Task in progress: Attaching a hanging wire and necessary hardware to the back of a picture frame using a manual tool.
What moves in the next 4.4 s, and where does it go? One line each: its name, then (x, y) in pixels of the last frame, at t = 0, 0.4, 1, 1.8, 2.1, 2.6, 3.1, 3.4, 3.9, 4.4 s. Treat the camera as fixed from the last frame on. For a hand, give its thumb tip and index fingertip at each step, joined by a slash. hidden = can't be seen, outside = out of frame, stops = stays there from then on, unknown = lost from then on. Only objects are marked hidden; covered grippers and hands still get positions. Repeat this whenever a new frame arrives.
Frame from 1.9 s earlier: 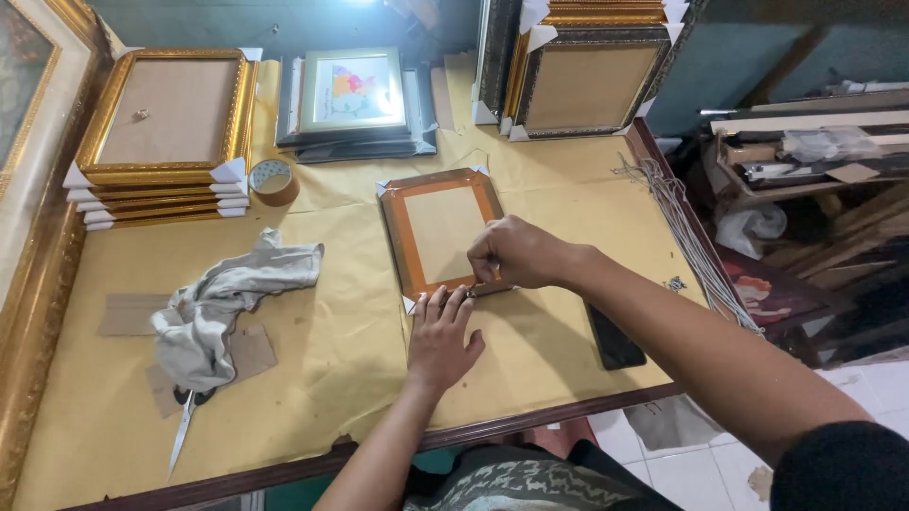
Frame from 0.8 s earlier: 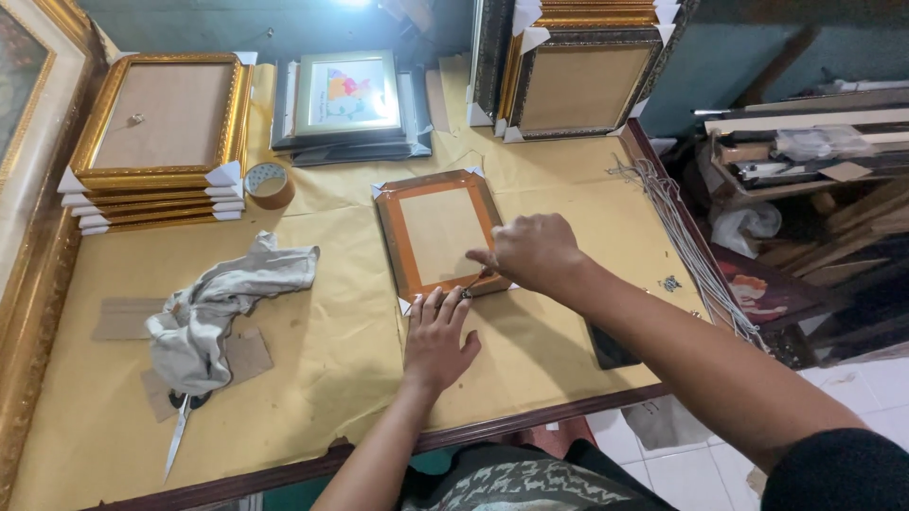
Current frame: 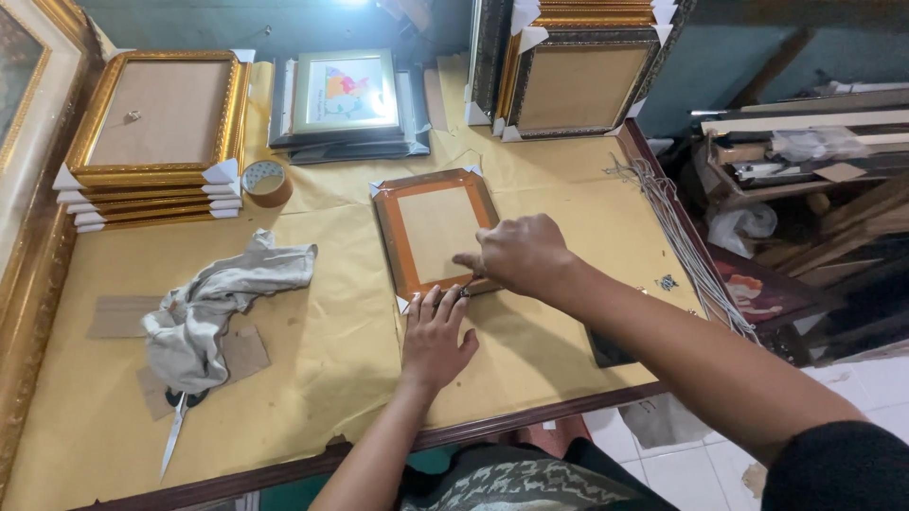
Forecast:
right hand: (471, 266)/(482, 242) (476, 272)/(483, 276) (479, 269)/(478, 246) (478, 273)/(479, 254) (497, 275)/(436, 257) (475, 272)/(474, 256) (481, 271)/(480, 247) (478, 270)/(477, 259) (478, 253)/(488, 241) (492, 260)/(464, 277)

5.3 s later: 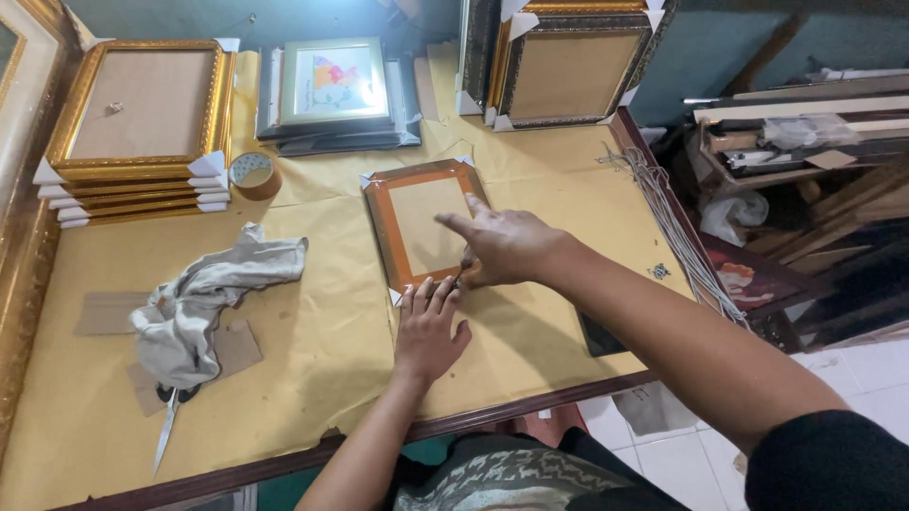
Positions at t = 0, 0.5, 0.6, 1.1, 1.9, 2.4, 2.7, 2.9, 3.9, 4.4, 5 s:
right hand: (466, 283)/(442, 224) (469, 251)/(466, 251) (470, 251)/(470, 265) (468, 249)/(472, 223) (471, 242)/(464, 215) (465, 280)/(438, 243) (451, 238)/(482, 243) (473, 245)/(466, 234) (471, 255)/(440, 266) (468, 258)/(465, 225) (455, 247)/(474, 247)

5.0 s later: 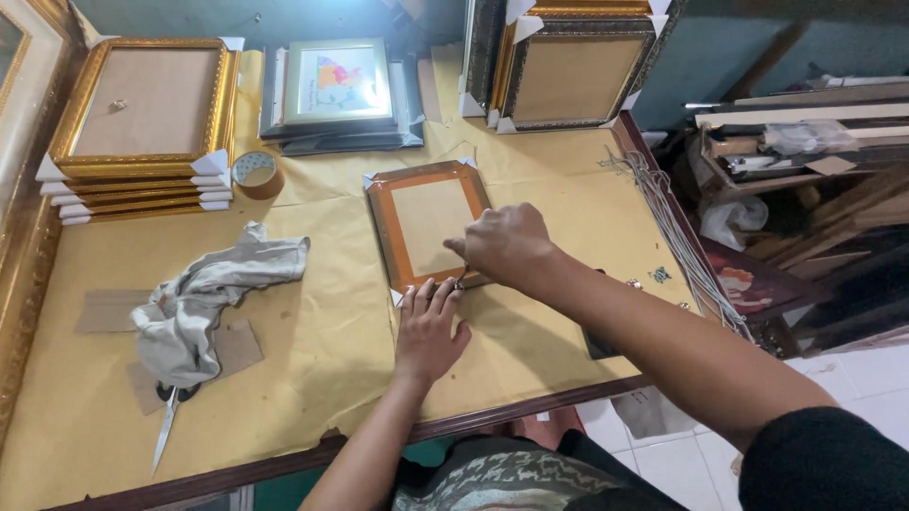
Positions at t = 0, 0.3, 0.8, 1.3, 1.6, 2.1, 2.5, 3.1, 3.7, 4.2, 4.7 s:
right hand: (459, 247)/(477, 248) (469, 257)/(460, 224) (459, 253)/(489, 250) (466, 263)/(467, 257) (480, 238)/(494, 230) (468, 268)/(472, 268) (475, 236)/(484, 232) (445, 279)/(449, 207) (476, 245)/(476, 260) (471, 251)/(469, 225) (465, 280)/(469, 230)

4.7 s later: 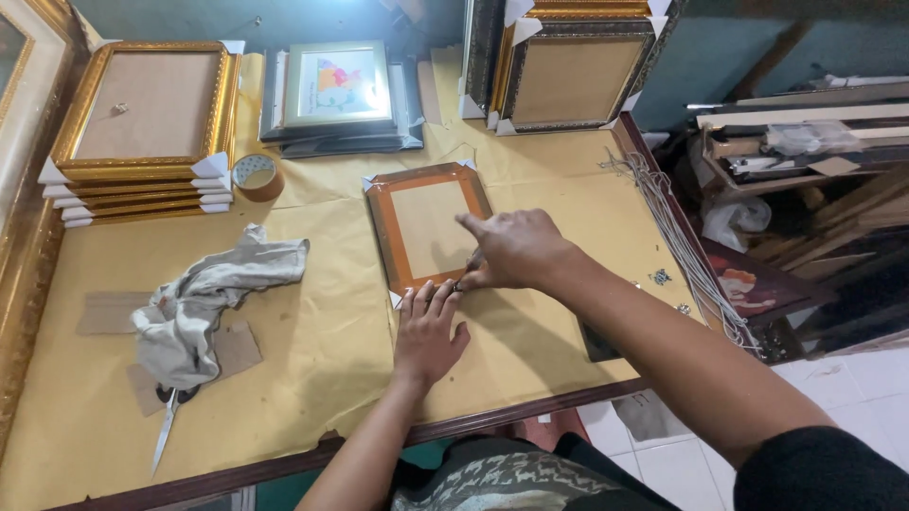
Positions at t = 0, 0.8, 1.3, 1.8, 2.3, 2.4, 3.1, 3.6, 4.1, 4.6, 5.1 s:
right hand: (463, 282)/(466, 232) (459, 270)/(466, 227) (480, 264)/(465, 268) (472, 245)/(468, 218) (480, 266)/(453, 217) (464, 253)/(472, 220) (467, 284)/(448, 210) (471, 250)/(468, 252) (473, 229)/(488, 231) (469, 272)/(460, 222) (487, 244)/(470, 246)

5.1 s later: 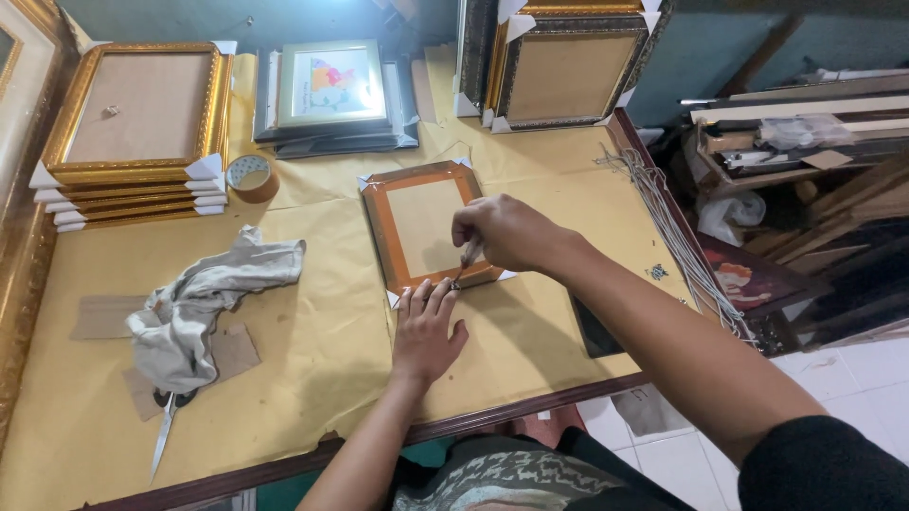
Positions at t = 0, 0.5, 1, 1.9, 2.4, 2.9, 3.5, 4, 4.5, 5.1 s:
right hand: (484, 242)/(467, 244) (470, 235)/(475, 227) (450, 249)/(468, 225) (458, 223)/(483, 221) (463, 245)/(468, 262) (468, 233)/(466, 224) (462, 224)/(494, 229) (482, 246)/(460, 266) (462, 236)/(467, 228) (452, 233)/(488, 234)

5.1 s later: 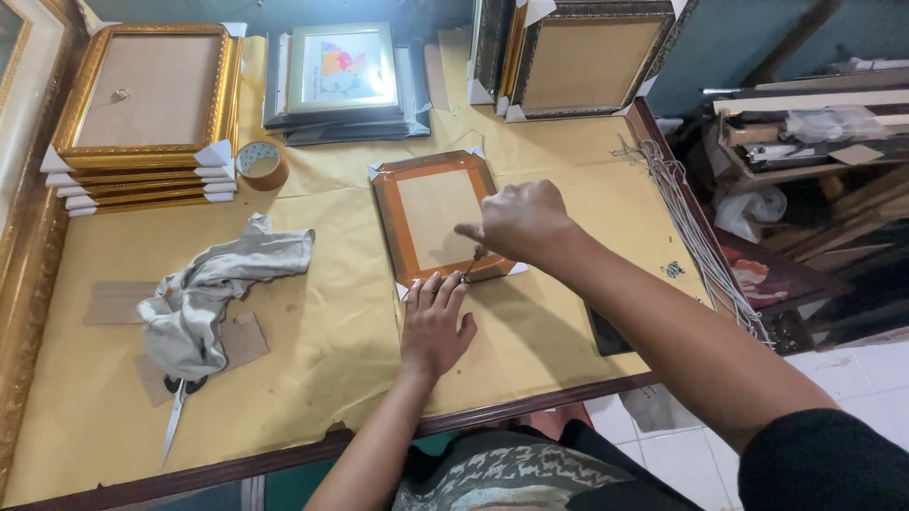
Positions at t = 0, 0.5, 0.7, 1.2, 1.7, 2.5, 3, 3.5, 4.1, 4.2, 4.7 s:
right hand: (465, 229)/(502, 230) (497, 248)/(487, 261) (473, 280)/(460, 231) (485, 249)/(479, 237) (478, 227)/(495, 226) (471, 228)/(493, 231) (486, 243)/(479, 233) (486, 240)/(494, 228) (475, 239)/(497, 232) (480, 239)/(496, 230) (470, 231)/(503, 240)

